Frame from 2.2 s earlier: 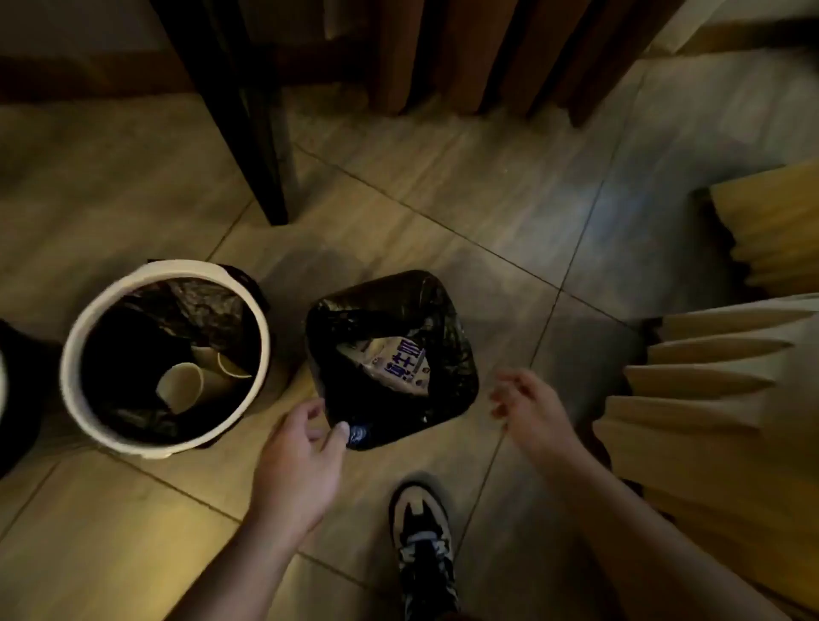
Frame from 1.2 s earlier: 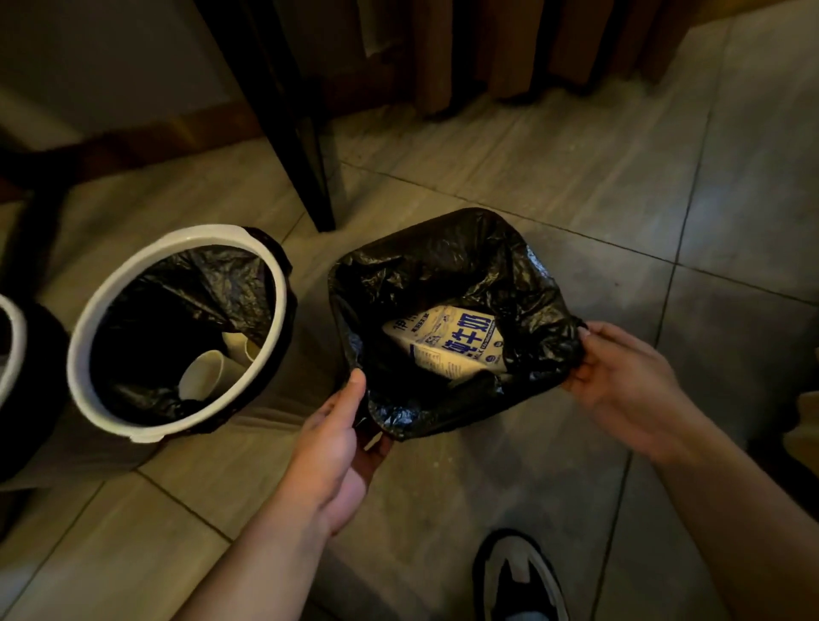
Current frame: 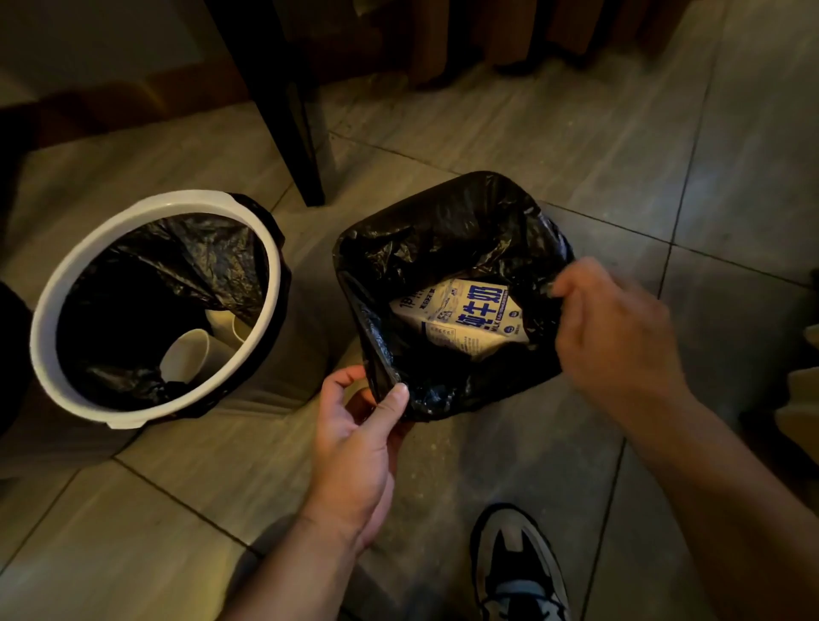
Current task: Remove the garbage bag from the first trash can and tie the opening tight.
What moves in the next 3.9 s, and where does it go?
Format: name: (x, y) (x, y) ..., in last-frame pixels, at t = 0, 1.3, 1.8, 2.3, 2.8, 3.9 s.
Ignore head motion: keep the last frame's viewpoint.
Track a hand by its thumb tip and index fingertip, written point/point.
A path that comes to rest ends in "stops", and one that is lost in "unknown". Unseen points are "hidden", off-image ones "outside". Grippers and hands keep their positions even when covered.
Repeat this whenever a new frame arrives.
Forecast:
black drawstring garbage bag with milk carton: (450, 297) (478, 284) (474, 282) (483, 291) (499, 293) (480, 287)
left hand: (409, 392)/(381, 370) (348, 293)/(358, 305) (319, 241)/(328, 242) (339, 329)/(321, 330) (442, 344)/(403, 319) (343, 387)/(355, 364)
right hand: (568, 293)/(553, 292) (549, 211)/(542, 209) (568, 160)/(572, 134) (522, 167)/(536, 176) (526, 169)/(518, 155) (543, 151)/(539, 121)

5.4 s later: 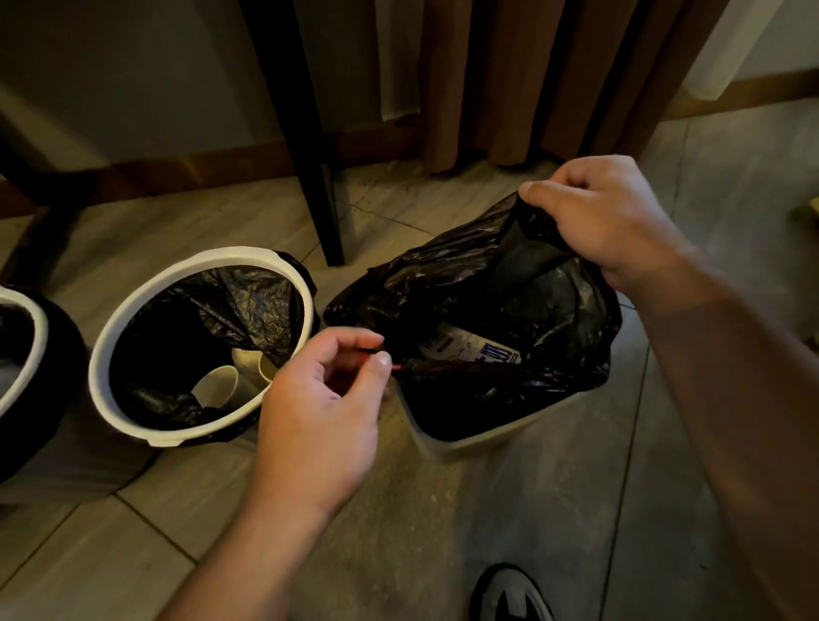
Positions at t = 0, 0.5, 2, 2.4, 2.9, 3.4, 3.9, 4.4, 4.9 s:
black drawstring garbage bag with milk carton: (486, 327) (506, 345) (487, 372) (480, 358) (501, 363) (500, 351) (495, 339) (503, 361) (499, 354)
left hand: (383, 350)/(387, 342) (379, 158)/(445, 196) (410, 114)/(413, 68) (378, 172)/(382, 86) (482, 311)/(468, 308) (419, 269)/(436, 292) (279, 172)/(275, 211) (525, 279)/(524, 264) (466, 204)/(470, 244)
right hand: (520, 187)/(531, 213) (463, 209)/(462, 213) (405, 283)/(411, 286) (459, 243)/(452, 262) (488, 211)/(471, 237) (536, 202)/(535, 228) (673, 138)/(671, 158) (513, 171)/(507, 155) (489, 237)/(489, 212)

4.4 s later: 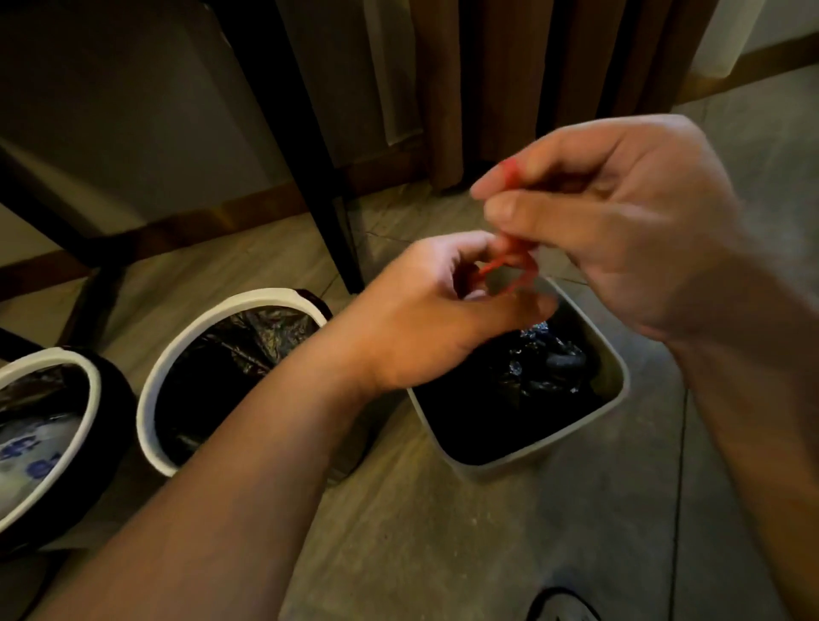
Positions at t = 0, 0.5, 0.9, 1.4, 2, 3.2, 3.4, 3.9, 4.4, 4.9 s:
black drawstring garbage bag with milk carton: (509, 387) (512, 377) (496, 383) (484, 396) (478, 395) (501, 383) (501, 378) (467, 317) (470, 305) (459, 11)
gray square trash can: (512, 384) (512, 384) (512, 384) (512, 384) (512, 384) (512, 384) (512, 384) (466, 336) (473, 339) (456, 372)
left hand: (524, 301)/(523, 285) (460, 233)/(467, 271) (447, 234)/(449, 250) (466, 301)/(471, 291) (429, 299)/(433, 289) (391, 404)/(394, 431) (418, 410)/(428, 426) (446, 330)/(405, 279) (423, 281)/(423, 266) outside
right hand: (494, 203)/(485, 190) (485, 263)/(481, 239) (477, 297)/(465, 243) (459, 297)/(459, 282) (459, 282)/(440, 259) (600, 297)/(595, 287) (582, 310)/(577, 303) (533, 272)/(519, 261) (559, 312)/(561, 303) (577, 325)/(568, 315)

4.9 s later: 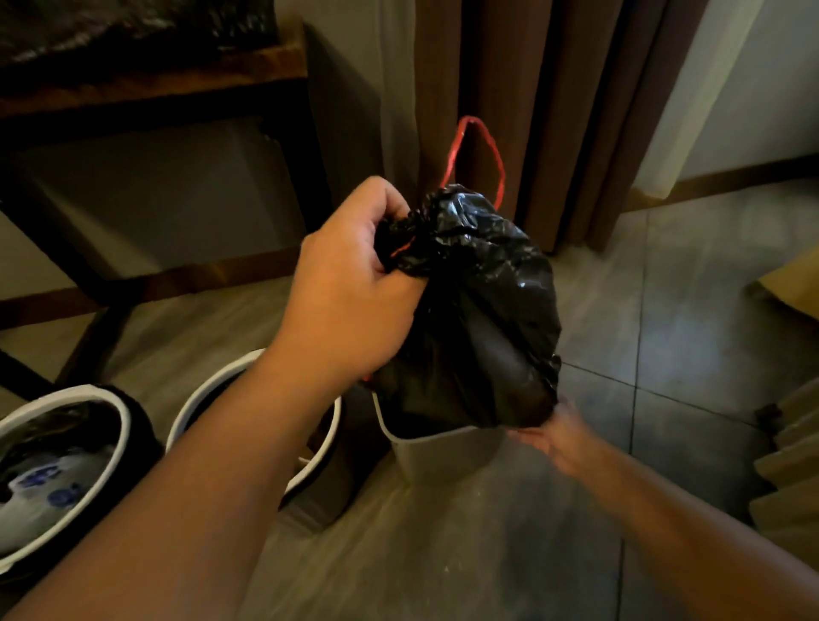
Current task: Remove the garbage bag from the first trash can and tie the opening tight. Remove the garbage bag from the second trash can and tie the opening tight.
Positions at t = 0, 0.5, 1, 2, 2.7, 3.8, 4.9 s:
black drawstring garbage bag with milk carton: (471, 314) (481, 561) (526, 523) (462, 536) stops
gray square trash can: (442, 429) (441, 390) (442, 389) (442, 379) stops
black drawstring garbage bag with paper cups: (224, 403) (224, 403) (224, 403) (224, 403) (224, 403) (233, 457) (266, 431)
white trash can rim ring: (253, 429) (253, 429) (253, 429) (253, 429) (262, 427) (200, 410) (192, 337)
left hand: (443, 239)/(408, 244) (444, 498)/(422, 483) (497, 502)/(495, 505) (372, 507)/(387, 510) (195, 504)/(190, 498) (179, 484)/(178, 482) (177, 434)/(188, 409)
right hand: (536, 396)/(530, 387) (519, 431)/(518, 410) (525, 421)/(516, 408) (475, 402)/(467, 379) (213, 536)/(228, 512) (167, 445)/(161, 407) (305, 358)/(317, 364)

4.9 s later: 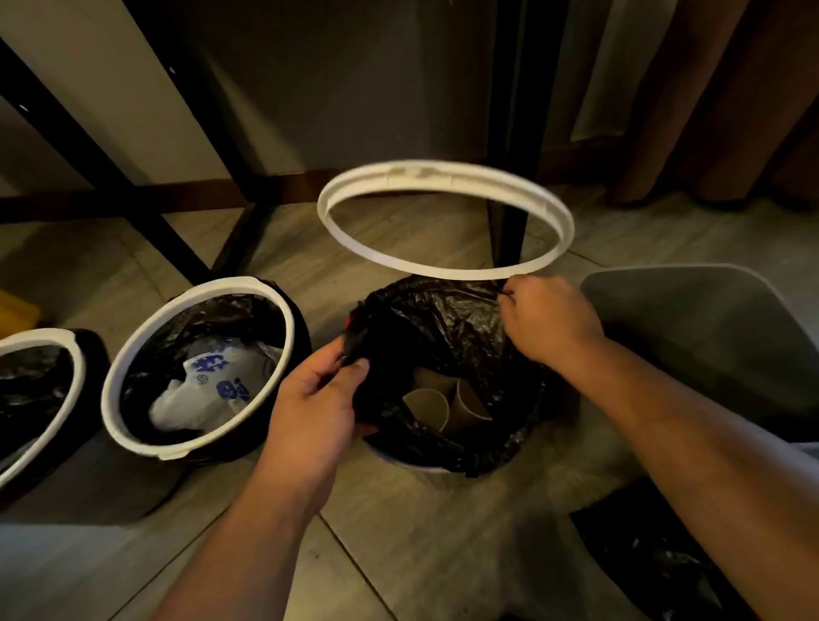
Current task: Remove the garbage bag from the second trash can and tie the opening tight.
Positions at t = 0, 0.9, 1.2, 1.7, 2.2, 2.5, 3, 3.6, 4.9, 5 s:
black drawstring garbage bag with paper cups: (448, 375) (454, 378) (450, 383) (430, 376) (435, 396) (425, 391) (421, 382) (442, 400) (394, 420) (401, 416)
left hand: (362, 360)/(378, 331) (348, 377)/(368, 363) (315, 421)/(352, 403) (258, 414)/(256, 402) (316, 432)/(321, 411) (270, 374)/(276, 368) (311, 366)/(307, 349) (379, 398)/(374, 378) (266, 256)/(365, 266) (266, 239)/(347, 245)
right hand: (501, 293)/(510, 303) (490, 307)/(506, 302) (493, 304)/(504, 306) (477, 315)/(478, 320) (516, 397)/(516, 342) (531, 399)/(533, 372) (537, 376)/(524, 368) (490, 371)/(487, 372) (399, 387)/(405, 373) (412, 379)/(420, 363)

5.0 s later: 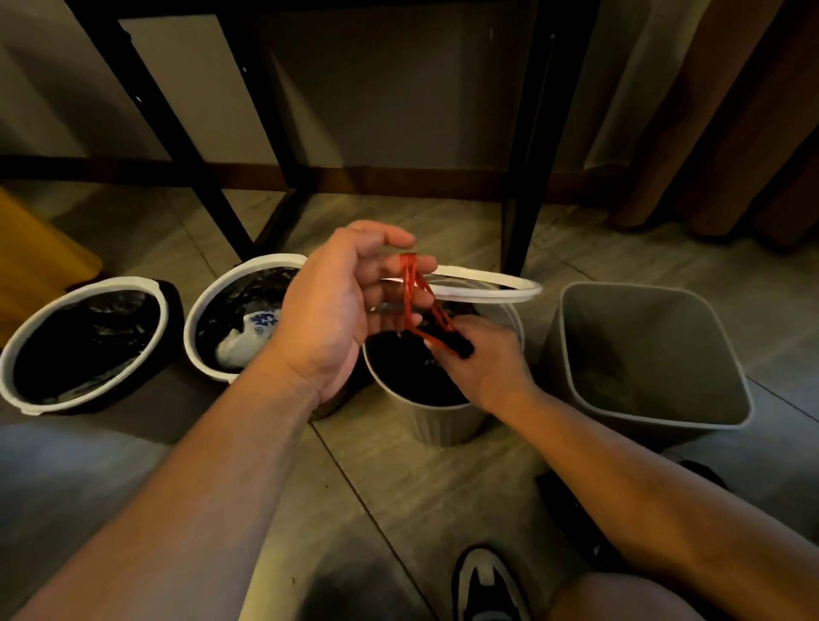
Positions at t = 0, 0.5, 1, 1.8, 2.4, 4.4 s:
black drawstring garbage bag with paper cups: (420, 361) (419, 359) (400, 360) (413, 369) (423, 360) (441, 351)
left hand: (372, 239)/(411, 246) (399, 249)/(440, 256) (374, 222)/(398, 210) (394, 267)/(392, 243) (378, 320)/(353, 262) (358, 320)/(354, 304)
right hand: (427, 343)/(434, 333) (391, 378)/(418, 301) (397, 324)/(406, 349) (422, 355)/(420, 338) (459, 350)/(450, 335) (577, 346)/(570, 346)

